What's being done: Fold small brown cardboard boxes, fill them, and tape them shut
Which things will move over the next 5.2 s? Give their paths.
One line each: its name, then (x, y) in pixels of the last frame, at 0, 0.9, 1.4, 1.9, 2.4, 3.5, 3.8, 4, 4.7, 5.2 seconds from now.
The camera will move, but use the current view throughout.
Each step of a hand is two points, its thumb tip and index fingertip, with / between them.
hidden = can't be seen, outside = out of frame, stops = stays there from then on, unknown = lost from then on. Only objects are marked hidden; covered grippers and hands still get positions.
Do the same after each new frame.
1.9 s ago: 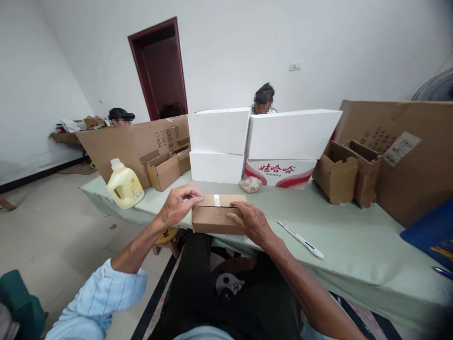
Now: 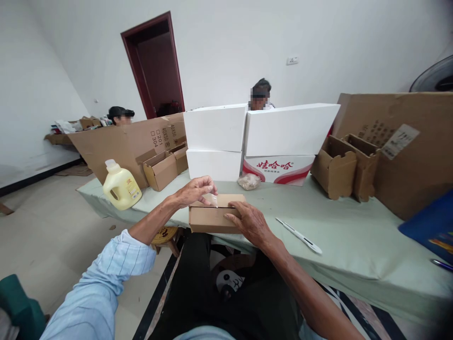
small brown cardboard box: (216, 213) (215, 216) (226, 268) (226, 268) (226, 268) (228, 271) (223, 270) (225, 271) (223, 227) (218, 219)
strip of clear tape: (214, 200) (219, 198) (224, 205) (224, 211) (220, 214) hidden hidden hidden hidden hidden
left hand: (217, 188)/(212, 191) (228, 192)/(221, 195) (227, 203)/(222, 206) (224, 209)/(223, 213) (211, 202)/(212, 204) (204, 216)/(202, 220) (201, 217)/(199, 221) (190, 241)/(189, 246) (196, 206)/(193, 209) (188, 207)/(184, 211)
right hand: (228, 214)/(228, 206) (223, 205)/(228, 198) (222, 209)/(219, 209) (227, 216)/(223, 219) (228, 217)/(230, 227) (255, 305)/(239, 269) (244, 289)/(235, 265) (255, 286)/(258, 257) (245, 244)/(252, 202) (238, 246)/(238, 212)

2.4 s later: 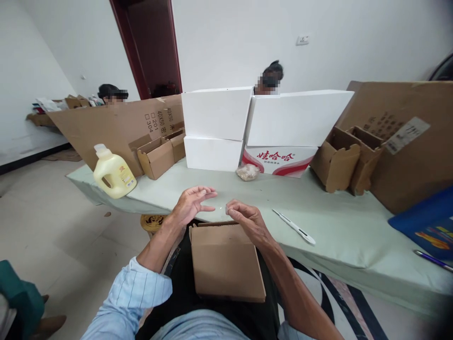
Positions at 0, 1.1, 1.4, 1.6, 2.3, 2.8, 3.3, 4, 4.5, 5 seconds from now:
small brown cardboard box: (226, 262) (224, 260) (219, 259) (222, 260) (222, 220) (217, 210) (218, 208) (221, 224) stops
left hand: (211, 194)/(212, 196) (203, 208)/(201, 213) (200, 209)/(197, 213) (187, 233)/(186, 237) (195, 197)/(191, 200) (186, 198)/(181, 201) (185, 193)/(181, 197) (210, 178)/(209, 183) (214, 207)/(217, 214) (214, 228)/(217, 225)
right hand: (228, 210)/(229, 219) (250, 291)/(236, 259) (239, 277)/(232, 255) (251, 274)/(256, 249) (244, 237)/(253, 195) (236, 237)/(237, 203) (239, 214)/(231, 203) (240, 207)/(231, 205) (239, 214)/(228, 210) (239, 213)/(228, 210)

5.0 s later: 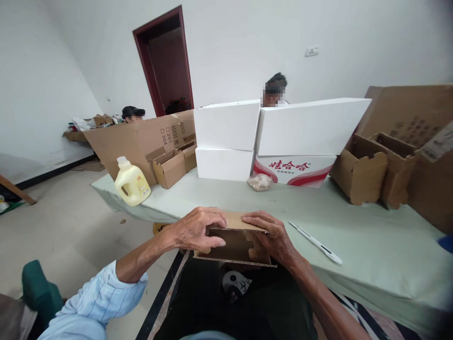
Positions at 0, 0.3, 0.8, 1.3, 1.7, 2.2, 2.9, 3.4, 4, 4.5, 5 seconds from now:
small brown cardboard box: (234, 238) (233, 240) (228, 244) (230, 217) (234, 214) (246, 215) (249, 216) (249, 216) (249, 222) (241, 221) (239, 221)
left hand: (225, 239)/(228, 235) (225, 229)/(226, 238) (221, 221)/(218, 226) (213, 173)/(209, 179) (237, 174)/(232, 179) (266, 168)/(267, 171) (264, 181)/(264, 182) unknown
right hand: (251, 224)/(240, 221) (251, 228)/(240, 224) (255, 241)/(241, 235) (251, 223)/(239, 217) (260, 235)/(245, 223) (261, 238)/(250, 227) (262, 237)/(253, 229) (264, 236)/(253, 227) (276, 214)/(270, 208) (246, 200)/(249, 194) (257, 206)/(254, 202)

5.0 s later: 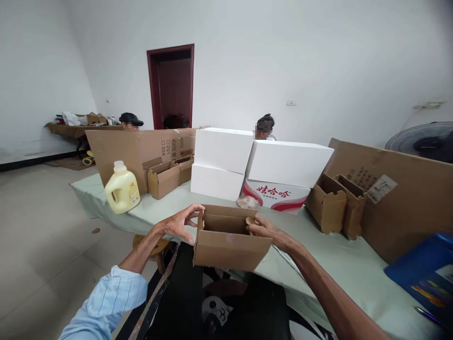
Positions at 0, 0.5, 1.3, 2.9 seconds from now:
small brown cardboard box: (231, 239) (230, 240) (226, 250) (364, 203)
left hand: (194, 245)/(205, 212) (207, 235)/(194, 206) (206, 220)/(192, 200) (203, 237)/(200, 238)
right hand: (247, 225)/(243, 222) (258, 231)/(249, 232) (251, 272)/(252, 279) (365, 221)/(364, 220)

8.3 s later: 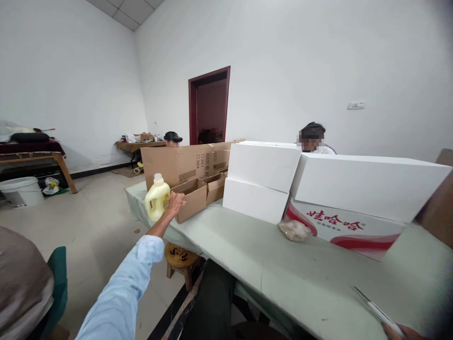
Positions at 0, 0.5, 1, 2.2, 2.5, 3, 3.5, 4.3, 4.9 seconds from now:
small brown cardboard box: (189, 200) (244, 252) (258, 266) (277, 283) (263, 263) (263, 260) (260, 263) (259, 267) (261, 268)
white utility knife: (381, 314) (381, 314) (381, 314) (381, 314) outside (350, 284) (291, 273) (282, 272) (285, 272)
left hand: (188, 201)/(186, 195) (222, 254)/(221, 256) (240, 265)/(235, 265) (236, 295)/(248, 249) (231, 278)/(236, 233) (233, 277)/(235, 242) (230, 280)/(237, 252) (228, 284)/(240, 258) (228, 286)/(241, 259)

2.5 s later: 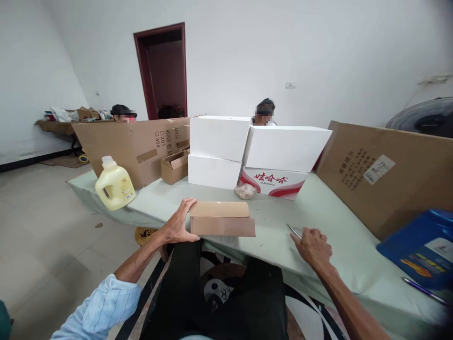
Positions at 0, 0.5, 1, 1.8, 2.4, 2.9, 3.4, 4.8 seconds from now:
white utility knife: (303, 238) (270, 213) (226, 214) (224, 217) (230, 218) (237, 222) (284, 231) (290, 245)
left hand: (197, 238)/(198, 200) (198, 236)/(198, 208) (196, 239)/(200, 216) (195, 243)/(203, 220) (195, 244)/(203, 221) (194, 245)/(204, 222) (191, 241)/(200, 212) (200, 219)/(208, 211)
right hand: (291, 234)/(296, 235) (275, 218)/(269, 215) (243, 217)/(240, 219) (240, 216)/(241, 223) (248, 216)/(241, 222) (254, 219)/(243, 222) (288, 233)/(285, 232) (224, 215)/(221, 216)

